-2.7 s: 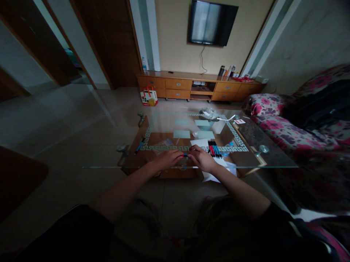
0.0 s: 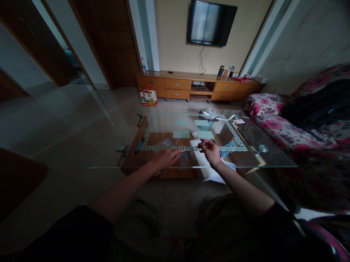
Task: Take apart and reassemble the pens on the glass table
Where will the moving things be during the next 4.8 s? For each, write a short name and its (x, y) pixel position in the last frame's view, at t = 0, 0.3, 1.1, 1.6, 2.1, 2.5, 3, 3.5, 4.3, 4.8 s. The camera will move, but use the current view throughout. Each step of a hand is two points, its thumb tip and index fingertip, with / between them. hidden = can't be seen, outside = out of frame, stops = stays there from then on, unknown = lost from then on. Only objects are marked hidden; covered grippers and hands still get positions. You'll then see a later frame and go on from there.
black pen grip section: (203, 143) (206, 141) (207, 149) (206, 150) (206, 151) hidden hidden hidden (205, 149) (205, 149)
right hand: (201, 143)/(202, 140) (203, 143)/(206, 138) (205, 149)/(204, 146) (204, 150)/(203, 149) (203, 151)/(202, 147) (203, 152)/(203, 145) (198, 150)/(193, 141) (191, 157)/(184, 145) stops

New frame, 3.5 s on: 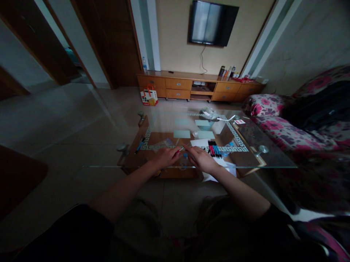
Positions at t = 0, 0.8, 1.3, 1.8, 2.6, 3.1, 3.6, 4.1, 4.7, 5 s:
right hand: (191, 157)/(184, 146) (190, 159)/(184, 145) (190, 159)/(184, 146) (195, 151)/(193, 144) (201, 147)/(198, 144) (204, 143)/(200, 143) (204, 149)/(201, 141) (201, 154)/(196, 145) stops

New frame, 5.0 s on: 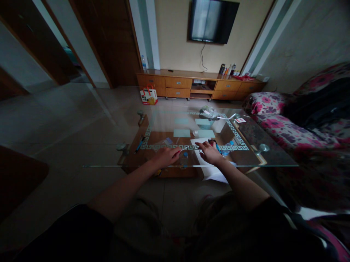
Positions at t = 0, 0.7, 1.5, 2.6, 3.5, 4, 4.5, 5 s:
thin white pen refill: (184, 149) (182, 142) (186, 145) (188, 145) (195, 148) (194, 152) hidden hidden
left hand: (178, 154)/(180, 151) (179, 150)/(181, 147) (181, 153)/(184, 148) (180, 154)/(184, 143) stops
right hand: (202, 153)/(196, 144) (194, 153)/(189, 144) (189, 160)/(181, 149) (192, 153)/(188, 142) (197, 156)/(193, 148) (197, 157)/(193, 153) stops

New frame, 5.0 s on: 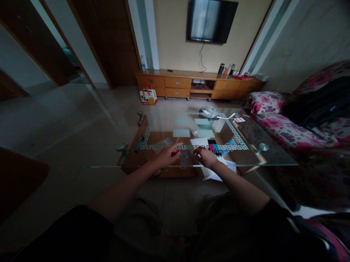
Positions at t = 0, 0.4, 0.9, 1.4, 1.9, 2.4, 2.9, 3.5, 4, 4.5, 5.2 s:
red pen barrel: (174, 154) (180, 155) (183, 155) (183, 148) (183, 149) (183, 149) (182, 148) (180, 143) (178, 138) (178, 144) (182, 146)
left hand: (180, 154)/(183, 144) (182, 158)/(184, 149) (184, 160)/(185, 148) (179, 147)/(177, 143) (179, 146)/(178, 143) (180, 147)/(179, 143) (178, 145)/(178, 141) (178, 146)/(174, 146) (178, 145)/(177, 141) (182, 151)/(180, 148) (186, 154)/(184, 143)
right hand: (197, 155)/(194, 154) (190, 153)/(188, 153) (187, 155)/(187, 154) (190, 151)/(190, 149) (188, 154)/(186, 153) (189, 155)/(186, 153) (189, 155)/(186, 154) (189, 153)/(189, 151) (189, 153)/(189, 151) (190, 153)/(190, 151) (192, 152)/(192, 149)

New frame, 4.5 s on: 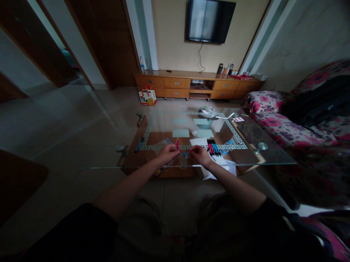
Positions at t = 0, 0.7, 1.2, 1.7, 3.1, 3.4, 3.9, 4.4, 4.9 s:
red pen barrel: (178, 145) (182, 147) (185, 147) (184, 146) (185, 144) (184, 143) (181, 144) (176, 146) (175, 148)
left hand: (181, 151)/(179, 149) (185, 154)/(183, 144) (187, 154)/(187, 143) (187, 153)/(187, 142) (182, 157)/(186, 148) (182, 155)/(187, 146) (182, 155)/(185, 153) (179, 154)/(180, 156) (174, 153)/(176, 149)

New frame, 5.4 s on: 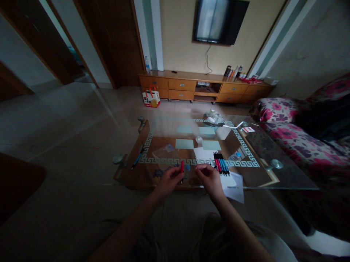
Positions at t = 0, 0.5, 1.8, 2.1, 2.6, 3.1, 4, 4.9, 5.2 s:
red pen barrel: (182, 168) (186, 173) (187, 175) (187, 174) (180, 171) stops
left hand: (184, 174)/(185, 173) (188, 181)/(188, 178) (188, 183)/(189, 180) (187, 181)/(189, 178) (183, 176)/(182, 174) stops
right hand: (197, 170)/(197, 169) (199, 168)/(200, 167) (195, 172)/(193, 170) (194, 173)/(192, 169) (201, 175)/(199, 172) (203, 176)/(201, 176) (202, 176)/(200, 178) (204, 178)/(203, 180) (203, 179)/(204, 181)

